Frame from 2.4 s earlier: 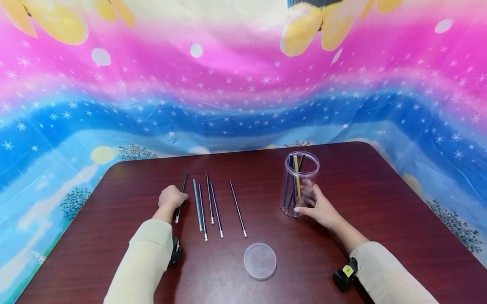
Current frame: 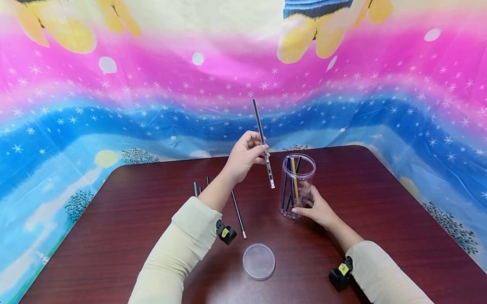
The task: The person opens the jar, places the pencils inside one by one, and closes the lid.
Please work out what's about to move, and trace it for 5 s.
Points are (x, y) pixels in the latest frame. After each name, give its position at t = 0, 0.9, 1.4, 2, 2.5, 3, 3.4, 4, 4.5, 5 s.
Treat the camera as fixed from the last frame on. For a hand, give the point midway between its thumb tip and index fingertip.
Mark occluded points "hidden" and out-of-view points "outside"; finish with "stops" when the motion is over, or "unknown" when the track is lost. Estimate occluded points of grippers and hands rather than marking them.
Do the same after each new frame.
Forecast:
black striped pencil: (263, 144) (285, 137) (288, 145) (297, 153) hidden hidden hidden hidden hidden hidden
left hand: (269, 143) (292, 138) (293, 138) (298, 139) (303, 141) (300, 141) (292, 144) (268, 152) (245, 163) (226, 175)

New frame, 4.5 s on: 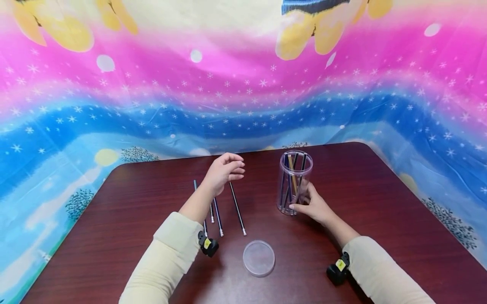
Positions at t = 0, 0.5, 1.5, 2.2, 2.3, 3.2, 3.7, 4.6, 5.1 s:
light blue pencil: (196, 186) (196, 186) (196, 186) (196, 186) (196, 186) (196, 202) (190, 203) (206, 184) (231, 172)
left hand: (244, 161) (225, 173) (198, 191) (197, 195) (197, 195) (196, 200) (193, 202) (209, 176) (234, 164)

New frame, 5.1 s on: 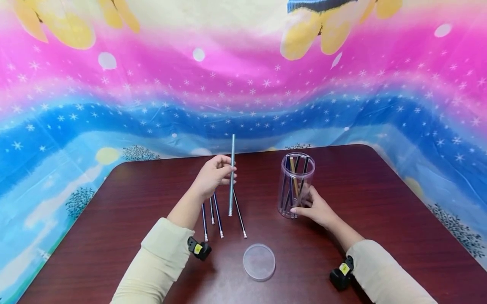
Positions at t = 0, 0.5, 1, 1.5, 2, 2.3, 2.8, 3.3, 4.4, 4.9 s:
light blue pencil: (232, 175) (255, 151) (267, 134) (275, 130) (283, 146) (285, 161) (289, 185) stops
left hand: (236, 165) (257, 142) (267, 124) (277, 122) (285, 138) (289, 140) (290, 141) (280, 144) (228, 167) (214, 180)

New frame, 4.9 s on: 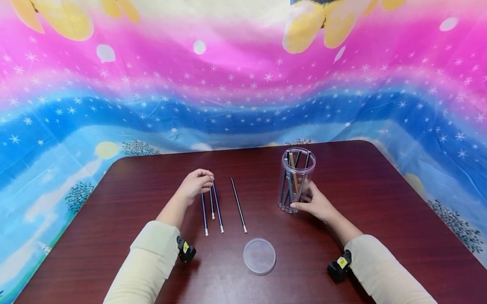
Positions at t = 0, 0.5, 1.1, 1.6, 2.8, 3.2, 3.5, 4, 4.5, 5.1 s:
dark blue striped pencil: (204, 208) (204, 208) (204, 208) (204, 207) (194, 210) (198, 206) (210, 201) (235, 182) (257, 158) (275, 134)
left hand: (214, 176) (207, 185) (204, 192) (204, 194) (200, 194) (203, 187) (212, 179) (235, 156) (254, 132) (264, 112)

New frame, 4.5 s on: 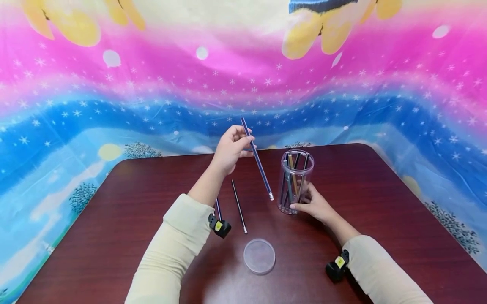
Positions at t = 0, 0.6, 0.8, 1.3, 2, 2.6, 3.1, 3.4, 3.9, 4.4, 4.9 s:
dark blue striped pencil: (257, 159) (274, 136) (277, 134) (288, 158) hidden hidden hidden hidden hidden hidden hidden
left hand: (254, 134) (264, 114) (267, 113) (289, 136) (297, 138) (292, 138) (277, 151) (261, 161) (239, 176) (224, 185) (216, 189)

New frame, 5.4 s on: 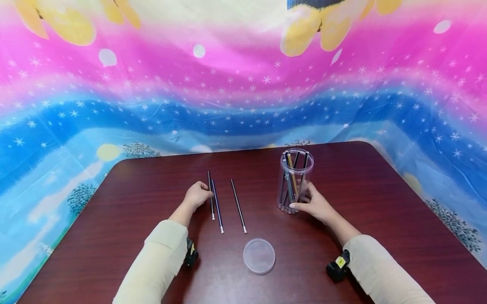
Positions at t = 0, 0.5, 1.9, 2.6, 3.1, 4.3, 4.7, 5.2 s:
black striped pencil: (211, 195) (210, 195) (214, 174) (252, 147) (271, 136) (287, 140) (290, 149) hidden
left hand: (211, 193) (211, 191) (217, 169) (255, 140) (272, 121) (294, 132) (297, 134) (301, 137)

